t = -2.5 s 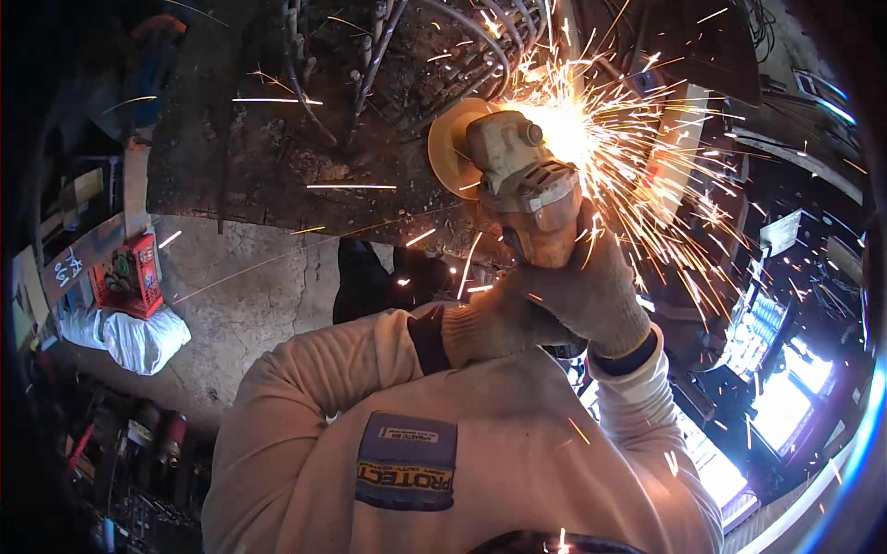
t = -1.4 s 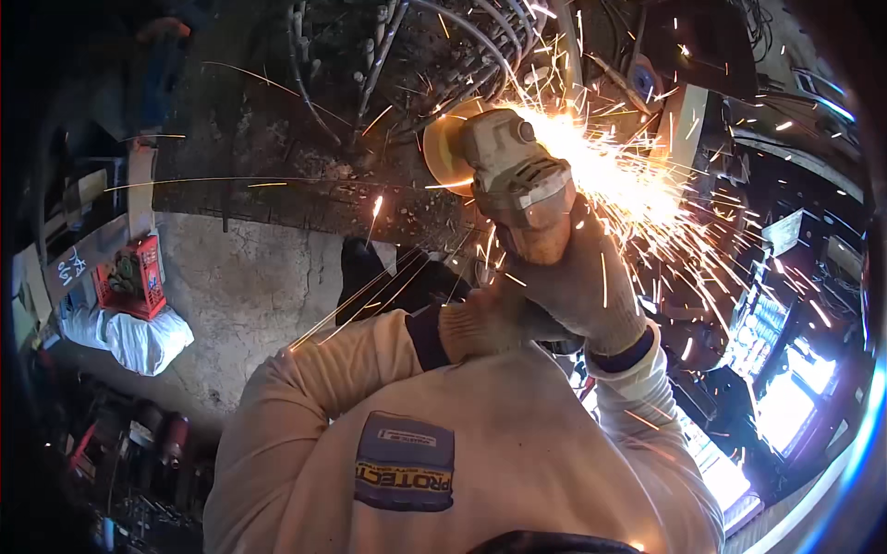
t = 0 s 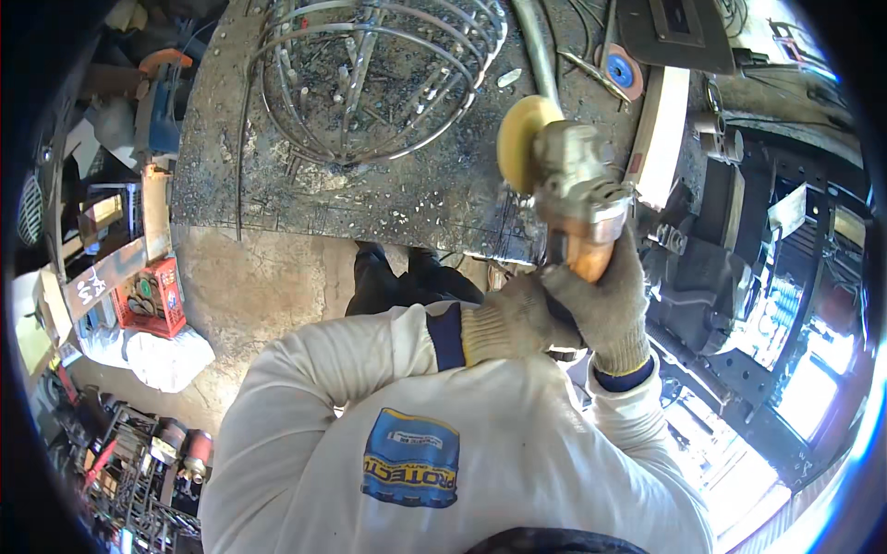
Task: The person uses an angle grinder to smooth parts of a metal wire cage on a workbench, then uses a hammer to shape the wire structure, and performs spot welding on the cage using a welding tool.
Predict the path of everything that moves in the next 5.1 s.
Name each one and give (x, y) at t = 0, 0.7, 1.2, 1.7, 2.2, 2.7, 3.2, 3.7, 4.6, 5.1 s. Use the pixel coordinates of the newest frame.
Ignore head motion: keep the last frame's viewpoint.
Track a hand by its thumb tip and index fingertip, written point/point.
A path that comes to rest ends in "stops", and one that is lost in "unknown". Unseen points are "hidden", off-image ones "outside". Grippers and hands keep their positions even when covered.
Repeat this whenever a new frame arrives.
orange angle grinder: (579, 208) (626, 228) (607, 179) (600, 155) (601, 169) (607, 177) (611, 187) stops
thin metal rod: (241, 150) (241, 150) (241, 150) (241, 150) (241, 150) (241, 150) (241, 150) (241, 150) (442, 93) (369, 112)
left hand: (576, 300)/(588, 271) (579, 332)/(585, 297) (556, 304)/(564, 253) (511, 304)/(528, 264) (451, 284)/(477, 238) (390, 252)/(402, 209) (248, 188)/(233, 165) (240, 174)/(220, 144) (244, 139)/(250, 121) (290, 81)/(290, 69)
right hand: (548, 270)/(591, 210) (652, 263)/(621, 198) (576, 208)/(591, 193) (591, 189)/(585, 177) (586, 203)/(604, 196) (574, 238)/(635, 224) (548, 276)/(605, 250) (441, 268)/(479, 226) (392, 254)/(428, 198) (374, 276)/(395, 210)

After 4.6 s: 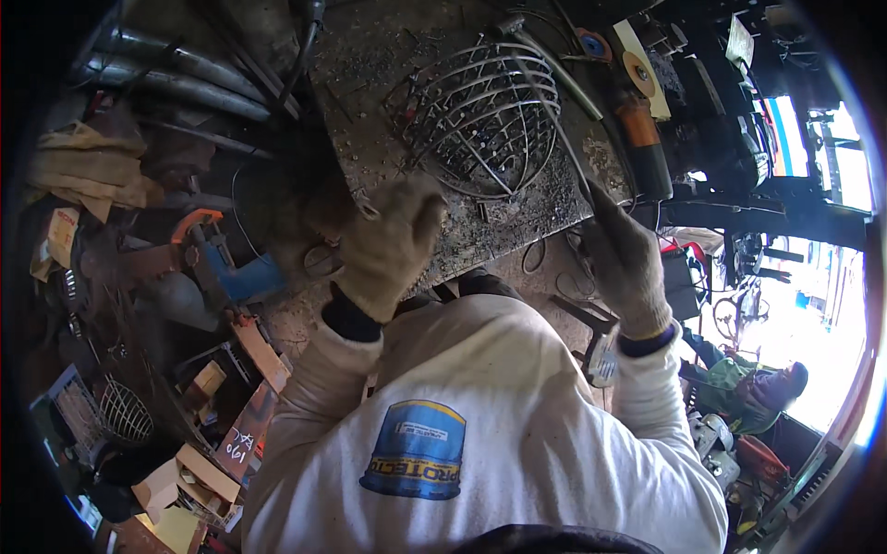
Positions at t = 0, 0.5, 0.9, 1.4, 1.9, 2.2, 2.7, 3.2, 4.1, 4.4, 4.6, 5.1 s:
thin metal rod: (559, 127) (532, 154) (525, 147) (518, 155) (516, 151) (516, 155) (510, 156) (565, 141) (680, 286) (667, 298) (674, 291) (666, 282)
left hand: (432, 212)/(437, 196) (429, 161)/(418, 154) (423, 166)/(418, 155) (413, 163)/(410, 153) (400, 166)/(395, 154) (420, 171)/(416, 155) (420, 171)/(413, 161) (402, 166)/(391, 157) (691, 200)/(677, 168) (698, 196)/(682, 177) (697, 195)/(682, 174) (705, 193)/(682, 177)
right hand: (590, 223)/(586, 186) (601, 231)/(589, 196) (612, 200)/(588, 167) (601, 228)/(577, 191) (594, 220)/(574, 185) (588, 222)/(572, 184) (588, 226)/(571, 185) (637, 231)/(626, 195) (659, 303)/(648, 294) (649, 318)/(640, 310) (655, 309)/(646, 301) (650, 299)/(640, 294)

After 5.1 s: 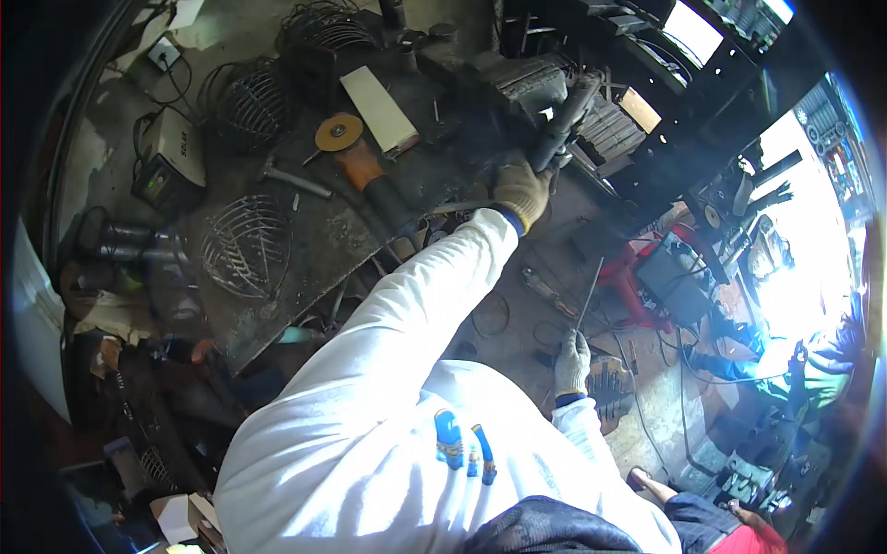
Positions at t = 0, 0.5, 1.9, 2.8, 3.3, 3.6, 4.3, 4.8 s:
thin metal rod: (589, 296) (602, 267) (238, 285) (228, 287) (244, 287) stops
welding electrode holder: (561, 127) (523, 128) (188, 354) (194, 315) (196, 310) (197, 315) (217, 319) (221, 314)
left hand: (554, 166)/(522, 167) (531, 218)/(524, 200) (218, 397)/(214, 377) (205, 359)/(208, 349) (204, 359)/(210, 342) (196, 360)/(206, 345) (212, 363)/(221, 349) (215, 356)/(221, 346)
right hand: (572, 327)/(564, 324) (586, 311)/(577, 299) (271, 325)/(261, 302) (238, 331)/(230, 303) (260, 343)/(248, 307) stops

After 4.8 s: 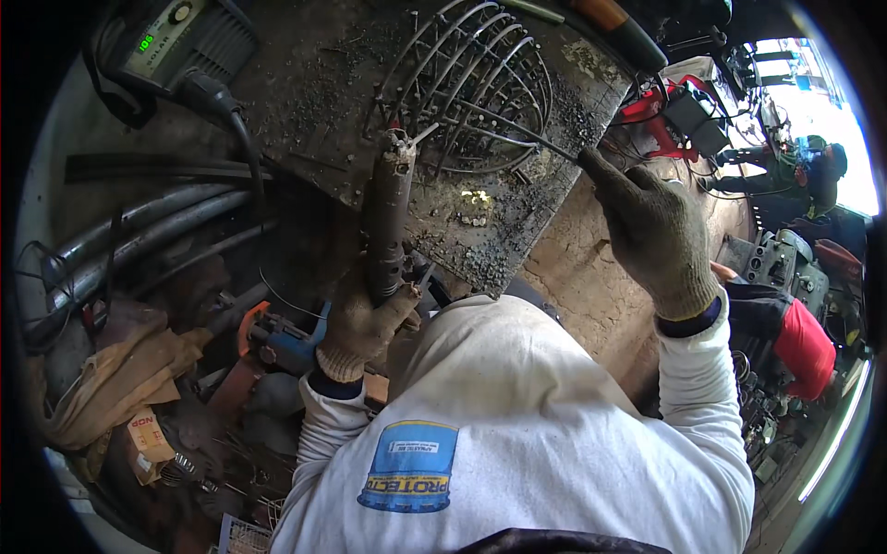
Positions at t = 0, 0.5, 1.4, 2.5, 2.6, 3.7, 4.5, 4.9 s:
welding electrode holder: (387, 215) (391, 211) (399, 211) stops

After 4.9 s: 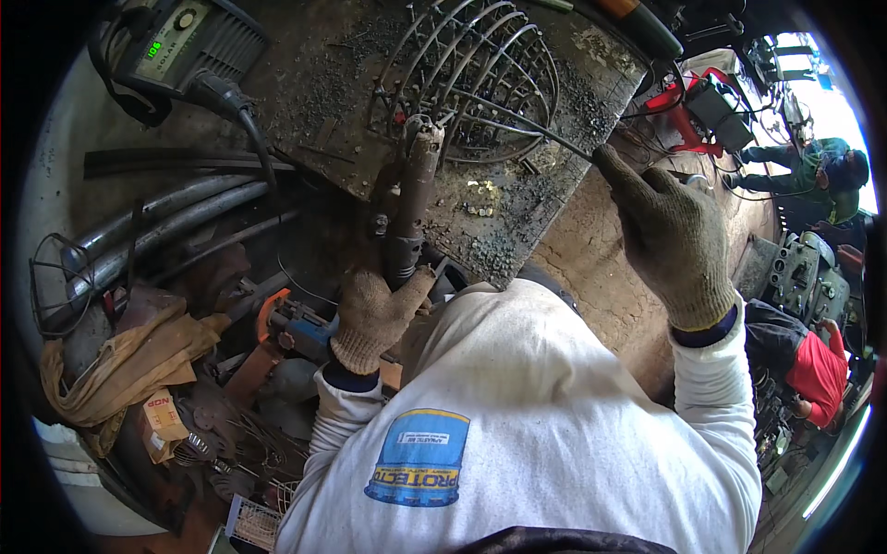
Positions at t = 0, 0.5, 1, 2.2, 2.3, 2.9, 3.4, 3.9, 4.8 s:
left hand: (433, 270)/(408, 244) (425, 266)/(418, 256) (403, 257)/(380, 237) (414, 275)/(395, 257) (412, 274)/(394, 260) (415, 274)/(397, 257) (408, 270)/(393, 249) (410, 271)/(396, 251) (408, 275)/(394, 259)

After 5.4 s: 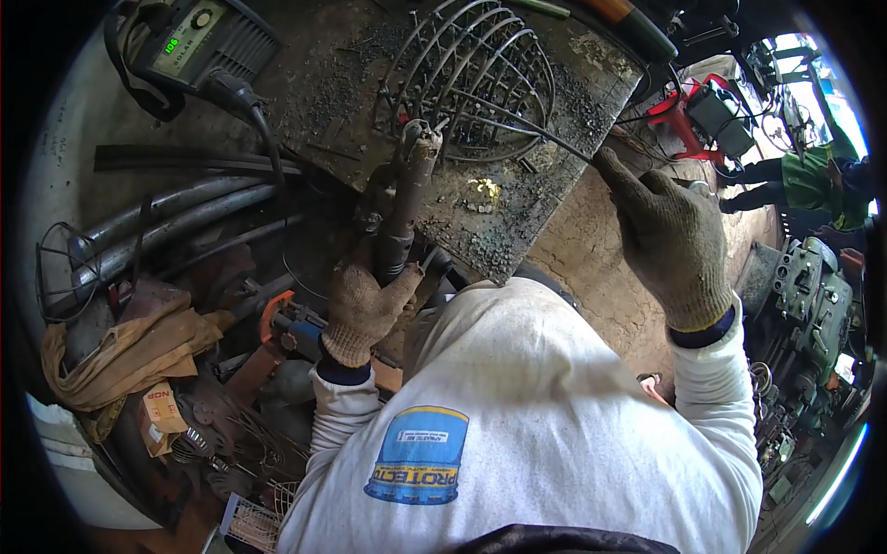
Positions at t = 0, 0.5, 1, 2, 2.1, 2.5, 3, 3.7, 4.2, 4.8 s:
welding electrode holder: (406, 199) (409, 198) (409, 196) (407, 195) (407, 194) (410, 192) (388, 193) (410, 192) (409, 196) hidden
left hand: (416, 274)/(398, 254) (409, 265)/(399, 256) (417, 270)/(397, 247) (416, 258)/(404, 247) (410, 252)/(404, 239) (409, 260)/(396, 237) (412, 256)/(398, 243) (406, 259)/(400, 233) (422, 258)/(405, 237) (397, 256)/(387, 229)

